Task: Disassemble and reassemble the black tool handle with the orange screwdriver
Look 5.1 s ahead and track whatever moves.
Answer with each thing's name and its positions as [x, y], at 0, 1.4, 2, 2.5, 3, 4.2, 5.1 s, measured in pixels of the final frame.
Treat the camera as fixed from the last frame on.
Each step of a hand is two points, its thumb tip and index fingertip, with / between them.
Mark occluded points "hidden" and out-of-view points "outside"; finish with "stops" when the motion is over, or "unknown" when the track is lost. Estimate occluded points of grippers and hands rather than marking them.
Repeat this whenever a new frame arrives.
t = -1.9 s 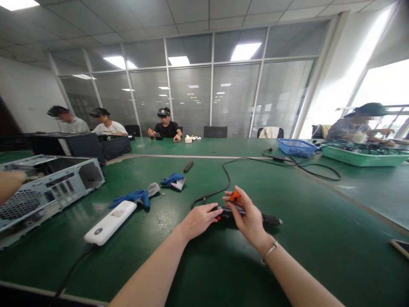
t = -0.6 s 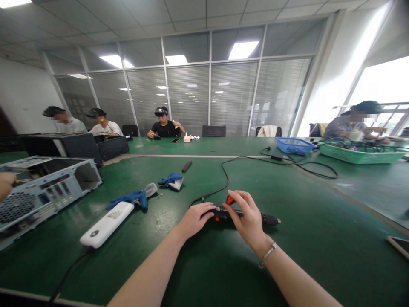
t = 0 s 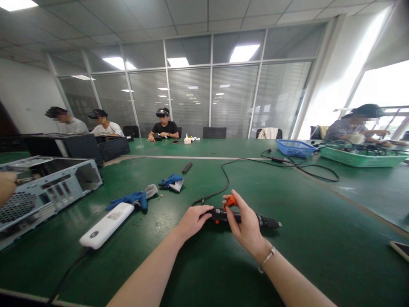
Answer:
orange and black screwdriver: [230, 204] [230, 206] [227, 211] [229, 207] [226, 210] [234, 207] [227, 212]
left hand: [211, 216]/[215, 209] [211, 221]/[218, 212] [210, 221]/[214, 210] [211, 224]/[215, 213] [210, 224]/[216, 213] [206, 217]/[210, 216] [211, 221]/[215, 221]
right hand: [230, 210]/[232, 192] [229, 212]/[233, 194] [227, 213]/[229, 199] [227, 213]/[231, 194] [227, 216]/[228, 198] [233, 214]/[236, 197] [227, 217]/[231, 203]

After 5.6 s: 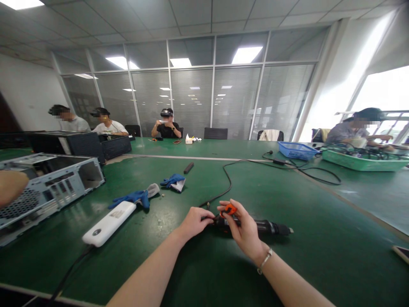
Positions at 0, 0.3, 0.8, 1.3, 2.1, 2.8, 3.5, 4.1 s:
orange and black screwdriver: [229, 211] [227, 212] [225, 205] [219, 208] [218, 211] [217, 213] [217, 215] [224, 216]
black handle cover shell: [238, 222] [238, 222] [235, 219] [252, 222] [252, 222] [252, 222] [251, 222] [255, 223]
right hand: [228, 217]/[229, 202] [227, 219]/[227, 204] [226, 210]/[225, 194] [223, 215]/[218, 197] [220, 215]/[213, 201] [220, 218]/[213, 204] [218, 219]/[212, 205] [224, 222]/[221, 202]

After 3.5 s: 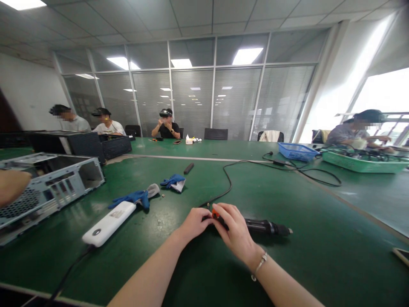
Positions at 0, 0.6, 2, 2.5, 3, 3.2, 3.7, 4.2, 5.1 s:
orange and black screwdriver: [217, 216] [224, 216] [228, 250] [228, 242] stops
black corded power tool body: [250, 226] [252, 226] [243, 225] [273, 209] [343, 214] [345, 214] [340, 210] [356, 227] [356, 227]
black handle cover shell: [251, 223] [255, 224] [239, 221] [269, 204] [338, 207] [339, 207] [332, 201] [297, 206] [236, 233]
left hand: [213, 221]/[215, 223] [212, 220]/[215, 222] [213, 222]/[216, 221] [223, 242]/[222, 233] [223, 252]/[219, 240] [224, 251]/[219, 240] [224, 252]/[220, 241] [222, 248]/[219, 240] [224, 258]/[219, 241]
right hand: [218, 220]/[212, 205] [224, 222]/[221, 203] [255, 232]/[247, 220] [283, 215]/[281, 208] [347, 223]/[354, 227] [346, 222]/[353, 226] [343, 214]/[351, 213] [310, 215]/[309, 211] [245, 240]/[236, 229]

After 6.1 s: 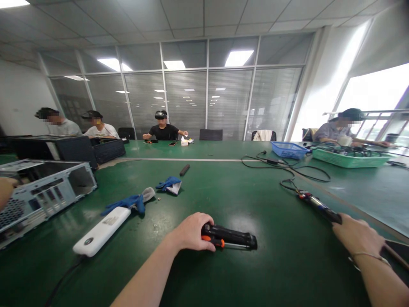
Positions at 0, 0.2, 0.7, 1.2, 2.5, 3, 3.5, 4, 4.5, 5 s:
orange and black screwdriver: [222, 243] [223, 244] [223, 244] [227, 249] stops
black corded power tool body: [332, 216] [299, 209] [235, 216] [234, 219] [232, 218] stops
black handle cover shell: [231, 236] [232, 236] [231, 236] [234, 239] [225, 213] [223, 211] [223, 213] [224, 213] [221, 212] [221, 211]
left hand: [215, 254]/[215, 228] [215, 255]/[215, 227] [216, 256]/[217, 228] [219, 259]/[220, 234] [216, 224]/[216, 207] [207, 215]/[208, 203] [205, 222]/[209, 205] [207, 225]/[211, 207] [203, 223]/[207, 205] [205, 220]/[207, 204]
right hand: [330, 219]/[332, 218] [303, 214]/[303, 205] [243, 224]/[235, 209] [240, 226]/[233, 215] [237, 223]/[231, 212] [233, 221]/[228, 210] [233, 222]/[228, 211] [237, 221]/[231, 211] [231, 221]/[225, 211] [231, 219]/[226, 209]

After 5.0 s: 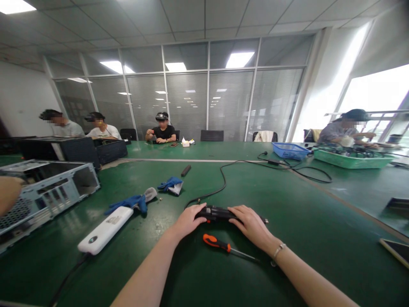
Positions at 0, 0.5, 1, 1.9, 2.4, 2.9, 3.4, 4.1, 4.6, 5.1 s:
left hand: [206, 220]/[208, 204] [205, 222]/[209, 205] [206, 220]/[210, 206] [207, 221]/[211, 207] [207, 224]/[210, 205] [209, 227]/[212, 206] [209, 226]/[211, 204] [210, 223]/[213, 206] [213, 224]/[215, 207] [211, 229]/[215, 207]

